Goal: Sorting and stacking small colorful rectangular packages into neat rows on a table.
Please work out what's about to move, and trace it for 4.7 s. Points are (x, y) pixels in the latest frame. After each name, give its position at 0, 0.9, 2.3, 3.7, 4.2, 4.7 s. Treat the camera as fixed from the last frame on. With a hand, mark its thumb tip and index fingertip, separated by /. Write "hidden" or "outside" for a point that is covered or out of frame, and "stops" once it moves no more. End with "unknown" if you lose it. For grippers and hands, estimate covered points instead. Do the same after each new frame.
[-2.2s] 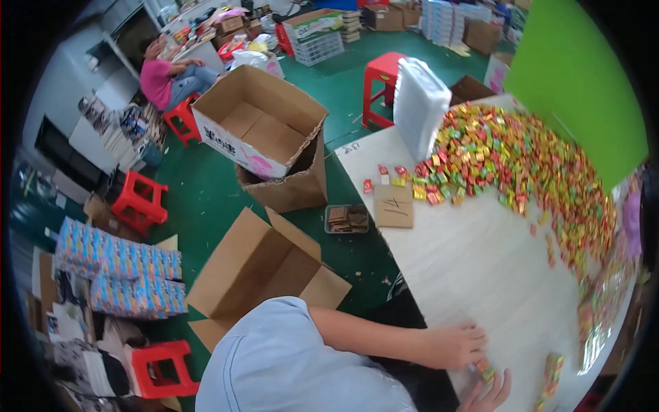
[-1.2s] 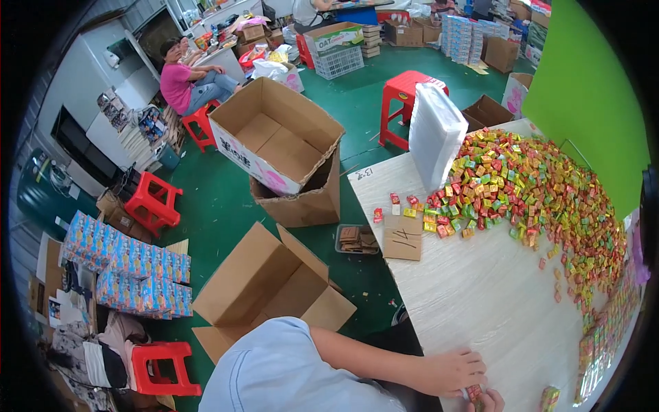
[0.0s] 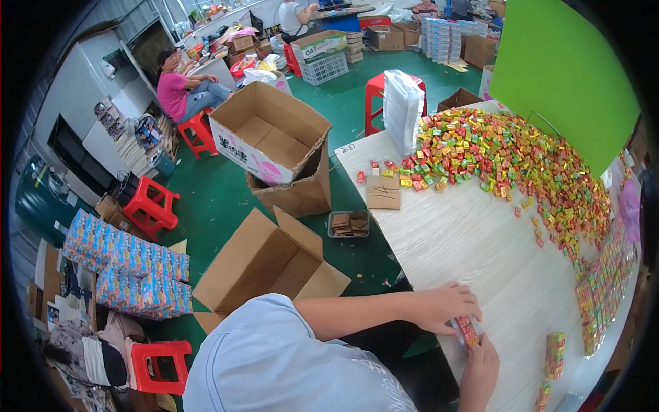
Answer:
row of colorful wrapped candies: (467, 331) (469, 335) (539, 410) (542, 405) (548, 390) (548, 390)
left hand: (453, 336)/(475, 322) (449, 333)/(476, 315) (447, 329)/(466, 314) (446, 338)/(468, 322) (449, 342)/(471, 322) (449, 350)/(471, 331)
right hand: (470, 352)/(476, 337) (473, 363)/(479, 356) outside outside (540, 314)/(546, 303) (536, 256)/(541, 254)

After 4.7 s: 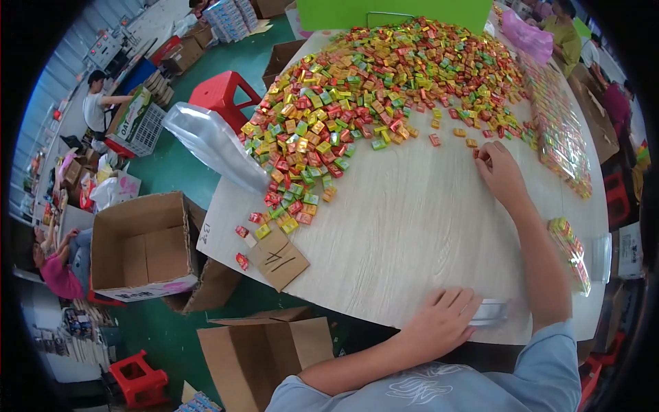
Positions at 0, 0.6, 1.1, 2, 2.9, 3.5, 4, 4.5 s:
row of colorful wrapped candies: hidden hidden hidden (447, 190) (454, 207) stops
right hand: (479, 159)/(483, 153) (472, 154)/(476, 148) (487, 140)/(491, 132) (465, 201)/(455, 187) (504, 160)/(507, 158) (487, 128)/(484, 123) (488, 127)/(485, 121) (486, 166)/(487, 161)

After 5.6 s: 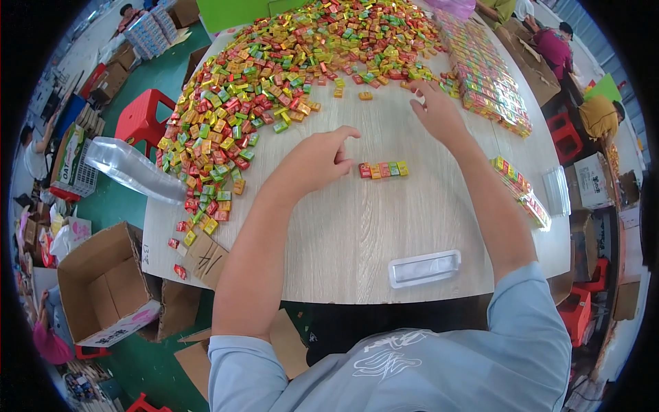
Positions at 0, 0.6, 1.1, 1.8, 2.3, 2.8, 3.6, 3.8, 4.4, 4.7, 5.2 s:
row of colorful wrapped candies: (383, 170) (383, 170) (377, 172) (376, 183) (364, 176) (407, 254) (412, 247) (416, 253) (406, 262) (413, 267) (434, 263)
clear narrow plastic tray: (424, 269) (424, 269) (424, 269) (424, 269) (424, 269) (424, 269) (417, 253) (417, 259) (409, 266) (416, 270) (417, 269)
left hand: (347, 165)/(355, 139) (350, 177)/(356, 148) (360, 185)/(363, 163) (367, 190)/(373, 169) (366, 182)/(370, 163) (403, 268)/(411, 245) (398, 281)/(398, 251) (408, 276)/(403, 263) (400, 279)/(403, 249) stops
right hand: (412, 103)/(413, 92) (423, 104)/(422, 93) (415, 178)/(411, 166) (400, 189)/(394, 167) (394, 185)/(392, 170) (439, 266)/(436, 247) (437, 279)/(437, 256) (435, 270)/(435, 253) (430, 275)/(432, 261) (435, 284)/(436, 267) (460, 277)/(459, 261)

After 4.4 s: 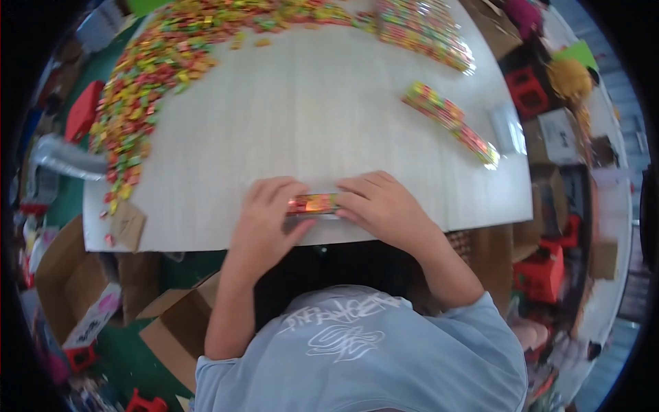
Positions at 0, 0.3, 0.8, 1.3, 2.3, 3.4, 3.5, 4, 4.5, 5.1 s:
row of colorful wrapped candies: (317, 204) (325, 209) (348, 203) (504, 157) (485, 146) stops
left hand: (309, 222)/(304, 188) (311, 226)/(307, 189) (312, 225)/(305, 186) (308, 224)/(305, 195) (321, 223)/(312, 183) (321, 223)/(311, 191) (320, 224)/(310, 193) (283, 214)/(277, 180) (262, 52)/(252, 35) (265, 54)/(256, 36)
right hand: (343, 216)/(342, 200) (349, 226)/(346, 206) (381, 218)/(374, 198) (509, 178)/(511, 163) (496, 154)/(498, 140) (264, 39)/(263, 33) (265, 37)/(265, 31) (271, 31)/(271, 25) (276, 32)/(271, 20) (268, 36)/(263, 29)

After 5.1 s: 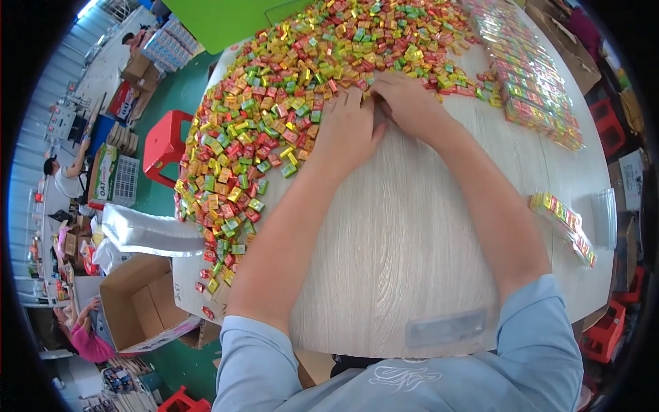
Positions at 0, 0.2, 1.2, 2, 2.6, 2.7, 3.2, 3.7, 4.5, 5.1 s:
left hand: (381, 124)/(368, 100) (383, 126)/(375, 100) (392, 222)/(392, 184) (403, 208)/(404, 190) (386, 172)/(368, 137) (384, 172)/(366, 136) (369, 150)/(359, 122) (373, 221)/(383, 192) (387, 222)/(388, 185) (386, 219)/(386, 183)
right hand: (382, 101)/(375, 91) (374, 98)/(371, 93) (437, 195)/(430, 177) (423, 210)/(415, 193) (412, 114)/(403, 94) (418, 122)/(411, 107) (406, 126)/(410, 120) (438, 215)/(437, 211) (417, 82)/(425, 75) (480, 196)/(482, 187)

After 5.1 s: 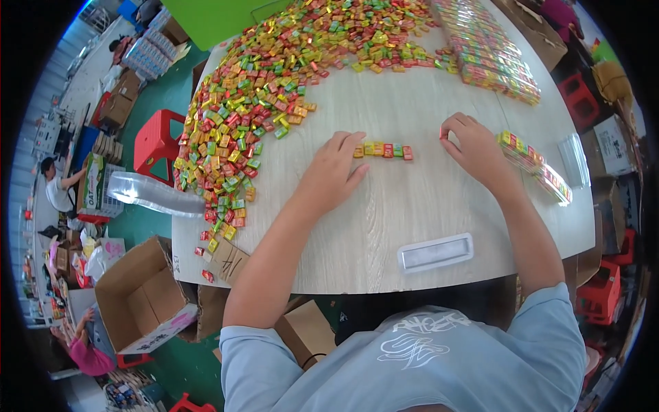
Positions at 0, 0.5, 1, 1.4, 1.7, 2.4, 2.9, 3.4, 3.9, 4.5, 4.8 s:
row of colorful wrapped candies: (383, 150) (383, 150) (383, 150) (392, 152) (393, 150) (415, 190) (439, 234) (438, 257) stops
single red wrapped candy: (444, 134) (448, 131) (452, 128) stops
left hand: (365, 167)/(362, 136) (363, 170)/(360, 137) (363, 168)/(360, 135) (365, 164)/(362, 132) (375, 164)/(374, 137) (404, 193)/(397, 188) (423, 236)/(423, 220) (425, 266)/(425, 246) (408, 277)/(411, 253) (413, 275)/(409, 244) (412, 275)/(408, 238)
right hand: (445, 143)/(446, 135) (398, 82)/(393, 66) (423, 123)/(422, 116) (421, 158)/(420, 151) (408, 156)/(412, 141) (423, 186)/(416, 174) (447, 228)/(443, 210) (451, 256)/(448, 236) (461, 263)/(459, 246) stops

